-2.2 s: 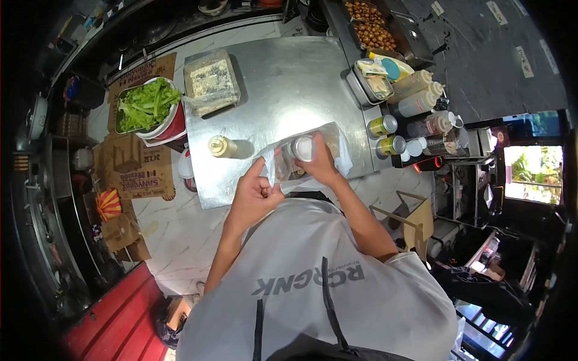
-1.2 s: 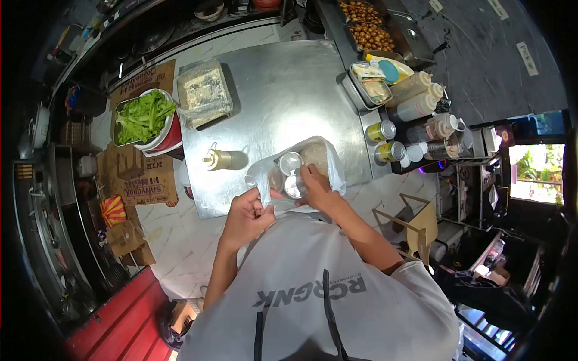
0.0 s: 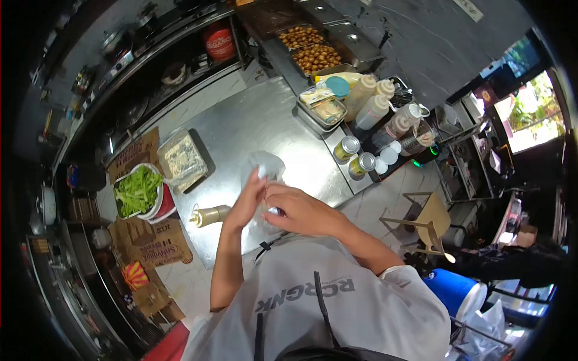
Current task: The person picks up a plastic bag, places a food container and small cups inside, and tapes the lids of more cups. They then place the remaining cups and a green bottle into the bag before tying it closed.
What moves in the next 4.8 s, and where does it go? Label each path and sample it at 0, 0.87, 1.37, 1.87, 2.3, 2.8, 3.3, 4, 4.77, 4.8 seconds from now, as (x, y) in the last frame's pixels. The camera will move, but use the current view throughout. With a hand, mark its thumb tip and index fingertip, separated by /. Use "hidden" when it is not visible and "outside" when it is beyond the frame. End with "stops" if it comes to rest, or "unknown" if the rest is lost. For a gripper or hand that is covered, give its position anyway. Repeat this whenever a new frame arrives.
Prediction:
white plastic carrier bag: hidden hidden hidden hidden (488, 317) (494, 302) (486, 248) (463, 244) (369, 284) (365, 283)
left hand: (264, 178)/(269, 176) (261, 200)/(259, 193) (235, 190)/(233, 186) (295, 181)/(287, 170) (451, 245)/(455, 237) (502, 264)/(501, 262) (487, 237)/(480, 239) (466, 244)/(458, 244) (345, 304)/(339, 292) (340, 305)/(333, 295)
right hand: (266, 217)/(268, 210) (273, 198)/(281, 194) (281, 205)/(290, 206) (353, 244)/(357, 236) (447, 286)/(446, 284) (497, 277)/(496, 274) (493, 263)/(491, 252) (470, 251)/(468, 239) (390, 263)/(379, 254) (388, 265)/(376, 254)

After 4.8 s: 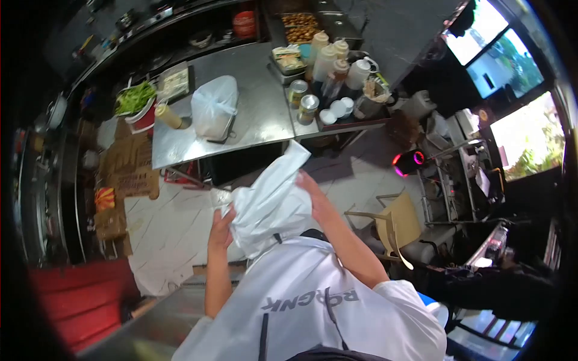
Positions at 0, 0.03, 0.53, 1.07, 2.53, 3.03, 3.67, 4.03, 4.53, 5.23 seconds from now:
white plastic carrier bag: (269, 204) (265, 202) (233, 183) (258, 126) (219, 85) (196, 134) (201, 250) (197, 260) (190, 252) (190, 258)
green glass bottle with straw: hidden hidden hidden hidden hidden (80, 180) (87, 165) (84, 159) (76, 150) (74, 150)
left hand: (234, 212)/(237, 203) (230, 214)/(232, 206) (236, 204)/(210, 166) (245, 117)/(243, 130) (208, 86)/(207, 100) (190, 140)/(191, 151) (198, 263)/(204, 261) (192, 265)/(197, 266) (185, 256)/(190, 258) (176, 256)/(180, 259)
right hand: (295, 182)/(289, 173) (290, 180)/(285, 170) (240, 180)/(239, 172) (261, 109)/(264, 105) (227, 72)/(232, 67) (196, 80)/(197, 73) (62, 167)/(61, 163) (65, 174)/(63, 166) (59, 157)/(60, 156) (59, 158)/(59, 156)

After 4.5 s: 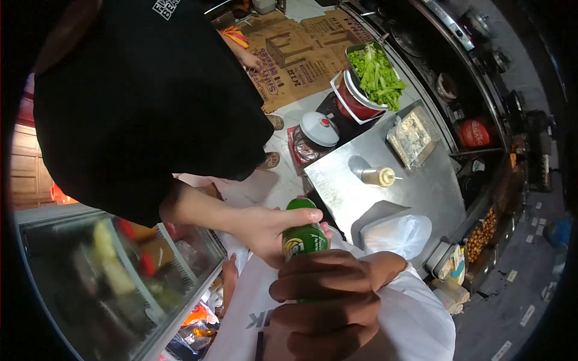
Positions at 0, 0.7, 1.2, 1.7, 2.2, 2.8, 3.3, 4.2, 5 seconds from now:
translucent plastic bag: (397, 236) (397, 236) (397, 236) (397, 236) (397, 236) (397, 236) (397, 236) (397, 242) (410, 247)
white plastic carrier bag: (237, 253) (233, 258) (271, 245) (346, 252) (348, 272) (325, 259) (235, 298) (276, 326) (352, 279)
green glass bottle with straw: (304, 236) (294, 221) (366, 198) stops
left hand: (231, 258)/(233, 261) (225, 246)/(225, 251) (285, 251)/(283, 250) (346, 258)/(352, 255) (340, 271)/(337, 264) (268, 286)/(267, 273) (251, 326)/(243, 321) (280, 322)/(271, 317) (359, 337)/(352, 328)
right hand: (285, 360)/(282, 332) (275, 336)/(275, 312) (337, 257)/(347, 249) (381, 270)/(375, 269) (398, 332)/(436, 316) (368, 279)/(366, 269) (298, 305)/(290, 305) (402, 267)/(407, 258) (420, 249)/(423, 254)

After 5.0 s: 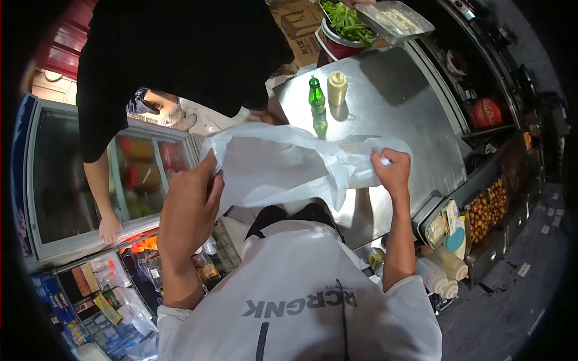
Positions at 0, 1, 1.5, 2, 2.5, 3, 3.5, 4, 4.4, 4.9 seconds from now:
translucent plastic bag: (372, 162) (408, 223) (371, 178) (383, 170) (398, 171) stops
white plastic carrier bag: (280, 167) (396, 151) (378, 170) (394, 174) (399, 172) (385, 181) (391, 179) stops
clear food container: hidden (399, 241) (365, 175) hidden hidden hidden hidden hidden hidden hidden
green glass bottle with straw: (316, 97) (316, 97) (316, 97) (316, 97) (317, 99) (324, 123) (322, 158) (305, 224) (296, 148) (316, 104)
left hand: (222, 174)/(218, 158) (373, 154)/(381, 160) (333, 154)/(336, 146) (355, 147)/(355, 132) (332, 96)/(328, 89) (363, 127)/(355, 118) (372, 189)/(353, 169) (348, 263)/(338, 245) (319, 167)/(317, 155) (327, 101)/(326, 99)
right hand: (373, 150)/(382, 161) (468, 200)/(475, 229) (406, 163)/(407, 176) (379, 150)/(385, 159) (429, 192)/(445, 184) (422, 217)/(434, 218) (424, 235)/(440, 233) (317, 305)/(334, 308) (287, 176)/(321, 155) (285, 244)/(287, 243)

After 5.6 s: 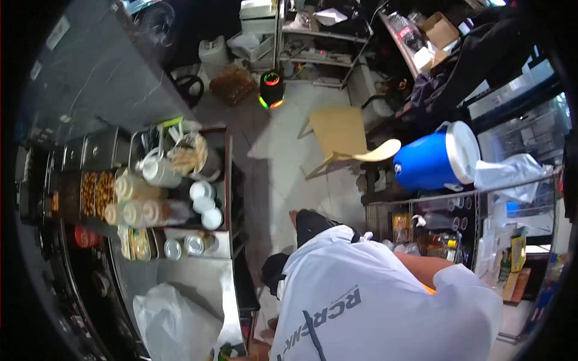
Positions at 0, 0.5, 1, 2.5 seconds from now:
left hand: (242, 289)/(233, 294) (234, 195)/(224, 200) (215, 124)/(207, 127) (315, 23)/(309, 26)
right hand: (365, 256)/(365, 258) (354, 218)/(353, 222) (339, 139)/(338, 143) (336, 30)/(333, 32)

